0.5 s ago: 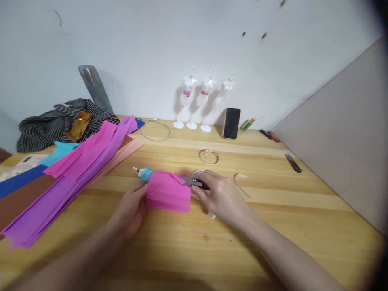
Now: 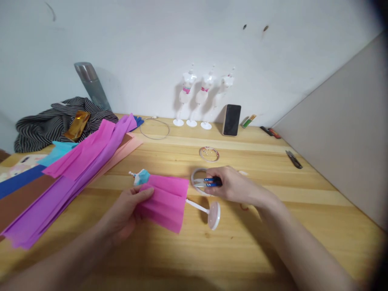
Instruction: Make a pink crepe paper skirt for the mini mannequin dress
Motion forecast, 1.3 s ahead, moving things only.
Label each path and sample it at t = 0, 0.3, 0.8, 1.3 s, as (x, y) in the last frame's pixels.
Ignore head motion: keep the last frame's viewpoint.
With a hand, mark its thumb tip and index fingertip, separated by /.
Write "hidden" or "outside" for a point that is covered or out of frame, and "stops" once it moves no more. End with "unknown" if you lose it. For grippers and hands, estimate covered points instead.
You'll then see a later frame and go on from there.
small folded pink crepe paper: (164, 201) (161, 192) (167, 186) (167, 190)
blue-handled thread snips: (207, 183) (201, 204) (199, 209) (204, 212)
left hand: (158, 190)/(157, 191) (155, 171)/(150, 176) (158, 159)/(155, 159) (152, 163)/(148, 162)
right hand: (207, 190)/(209, 190) (210, 207)/(209, 209) (212, 207)/(207, 215) (220, 202)/(213, 209)

